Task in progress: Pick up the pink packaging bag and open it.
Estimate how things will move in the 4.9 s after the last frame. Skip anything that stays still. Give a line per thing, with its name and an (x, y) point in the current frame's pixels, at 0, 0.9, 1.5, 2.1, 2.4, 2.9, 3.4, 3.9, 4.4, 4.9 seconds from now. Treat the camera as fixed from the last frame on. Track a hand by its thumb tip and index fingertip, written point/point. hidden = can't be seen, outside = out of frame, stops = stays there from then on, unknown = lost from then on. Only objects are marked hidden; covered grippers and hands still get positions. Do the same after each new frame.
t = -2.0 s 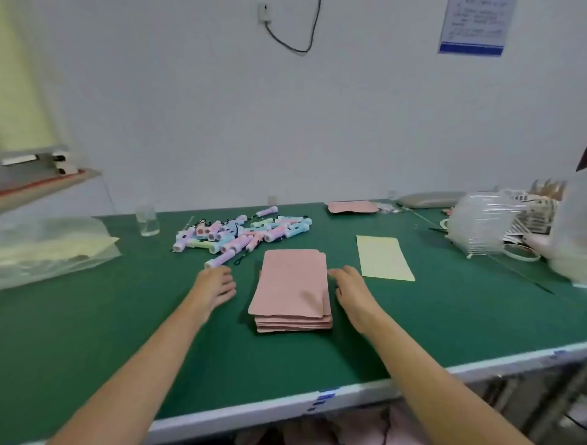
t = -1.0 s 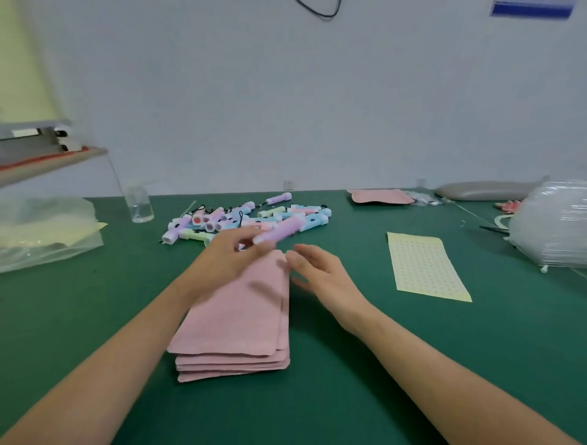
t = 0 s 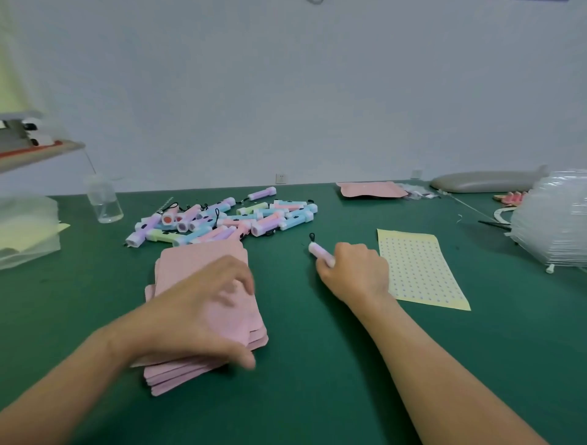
pink packaging bag: (200, 289) (249, 216) (274, 224) (295, 207) (304, 224) (302, 215) (296, 223) (295, 226) (299, 220) (293, 226)
left hand: (250, 363)/(253, 292) (240, 189)/(220, 226) (298, 256)/(305, 232) (295, 260)/(298, 229) (273, 240)/(281, 220) (280, 250)/(286, 223) (281, 252)/(291, 252) (275, 255)/(292, 244) (286, 251)/(294, 243) (275, 253)/(257, 206)
right hand: (329, 253)/(345, 269) (304, 229)/(305, 251) (296, 244)/(290, 247) (310, 254)/(317, 277) (319, 251)/(327, 272) (299, 258)/(311, 275) (315, 244)/(329, 265) (327, 249)/(334, 261) (310, 260)/(318, 274) (314, 255)/(319, 237)

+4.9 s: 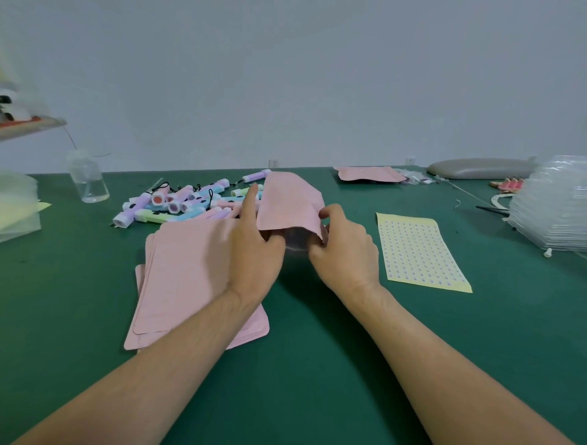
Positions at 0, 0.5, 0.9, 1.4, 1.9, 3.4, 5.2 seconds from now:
pink packaging bag: (291, 207) (305, 226) (288, 220) (306, 222) (306, 226) (325, 204) (299, 218)
left hand: (274, 234)/(255, 184) (308, 240)/(300, 205) (284, 232)/(295, 235) (283, 233)/(296, 227) (297, 224)/(294, 193) (321, 231)/(315, 210) (314, 208)/(324, 215)
right hand: (315, 237)/(319, 217) (331, 226)/(332, 217) (301, 228)/(296, 231) (314, 262)/(304, 265) (317, 256)/(306, 255) (323, 247)/(323, 256) (300, 251)/(284, 256)

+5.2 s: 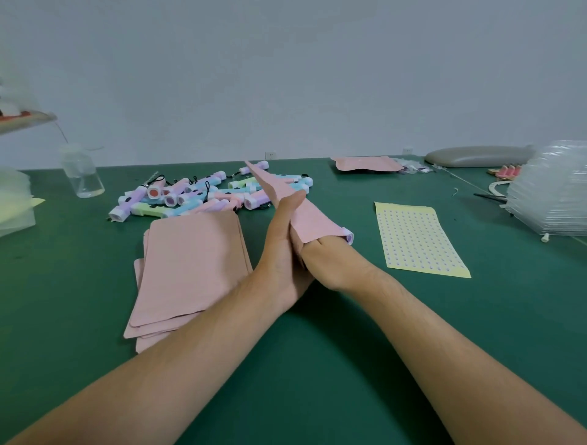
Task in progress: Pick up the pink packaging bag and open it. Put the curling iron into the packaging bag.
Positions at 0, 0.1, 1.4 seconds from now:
lilac mini curling iron: (345, 236) (344, 234) (329, 204)
pink packaging bag: (298, 207) (282, 198) (264, 212)
left hand: (313, 196)/(323, 204) (298, 187)/(312, 190) (247, 182)/(285, 199)
right hand: (300, 241)/(284, 246) (293, 231)/(271, 232) (323, 221)/(365, 159)

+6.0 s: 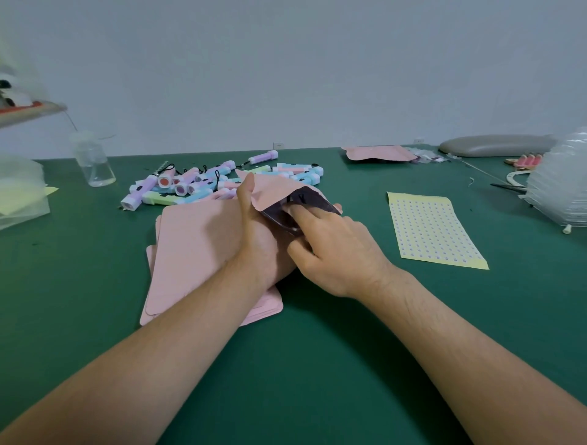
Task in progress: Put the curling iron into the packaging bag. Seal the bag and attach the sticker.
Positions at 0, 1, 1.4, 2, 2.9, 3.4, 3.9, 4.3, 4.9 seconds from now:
pink packaging bag: (286, 197) (287, 200) (284, 188) (345, 169) (333, 237) (330, 262) (322, 267) (324, 272) (328, 266)
right hand: (296, 238)/(284, 211) (347, 204)/(331, 186) (334, 191)/(333, 188) (408, 134)/(408, 135) (362, 179)/(354, 195) (346, 200)/(358, 216) (338, 210)/(340, 224) (337, 217)/(356, 228) (333, 210)/(350, 191)

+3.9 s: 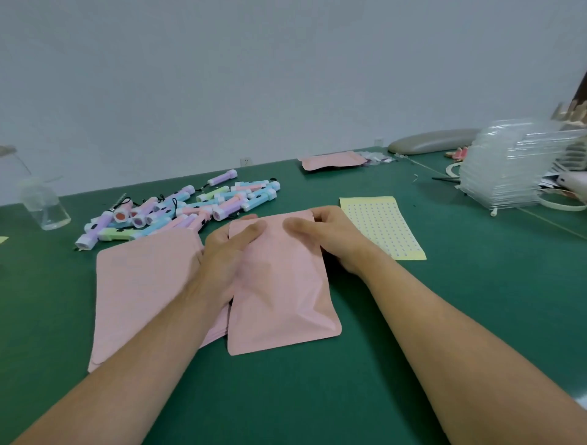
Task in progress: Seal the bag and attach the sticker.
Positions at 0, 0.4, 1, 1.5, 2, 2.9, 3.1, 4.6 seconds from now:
yellow sticker sheet: (382, 228) (382, 228) (382, 228) (382, 228) (354, 230) (334, 221) (333, 219) (340, 202)
left hand: (266, 225)/(260, 218) (278, 231)/(258, 216) (260, 231)/(264, 229) (271, 236)/(263, 224) (251, 224)/(239, 212) stops
right hand: (286, 225)/(291, 237) (286, 232)/(304, 239) (282, 225)/(296, 205) (297, 202)/(301, 203) (371, 224)/(368, 212) (348, 256)/(347, 234) (344, 246)/(345, 237) (345, 214)/(348, 212)

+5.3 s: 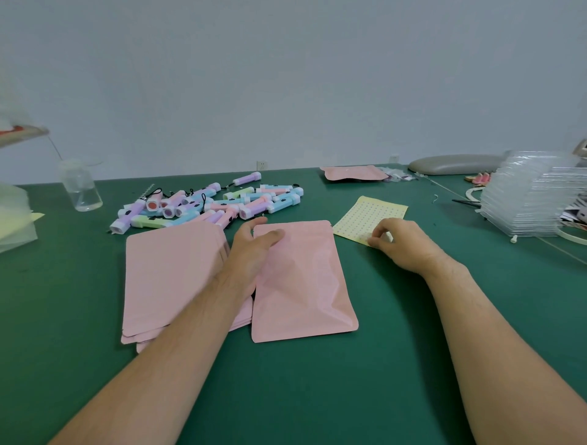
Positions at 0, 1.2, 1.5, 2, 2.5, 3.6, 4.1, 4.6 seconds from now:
pink packaging bag: (300, 278) (299, 274) (302, 274) (293, 246) (299, 222) (289, 218) (280, 205) (357, 204)
yellow sticker sheet: (370, 221) (373, 222) (373, 222) (373, 222) (373, 222) (440, 253) (434, 248) (434, 248)
left hand: (282, 227)/(267, 215) (281, 219)/(266, 213) (277, 218)/(263, 214) (256, 202)/(259, 213) (304, 240)/(279, 219) (296, 230)/(272, 214) (285, 214)/(268, 204) (267, 214)/(288, 220)
right hand: (369, 239)/(375, 243) (294, 260)/(297, 262) (300, 244)/(296, 242) (312, 225)/(312, 244) (348, 230)/(370, 214) (402, 218)/(408, 234) (301, 225)/(304, 228) (370, 207)/(373, 214)

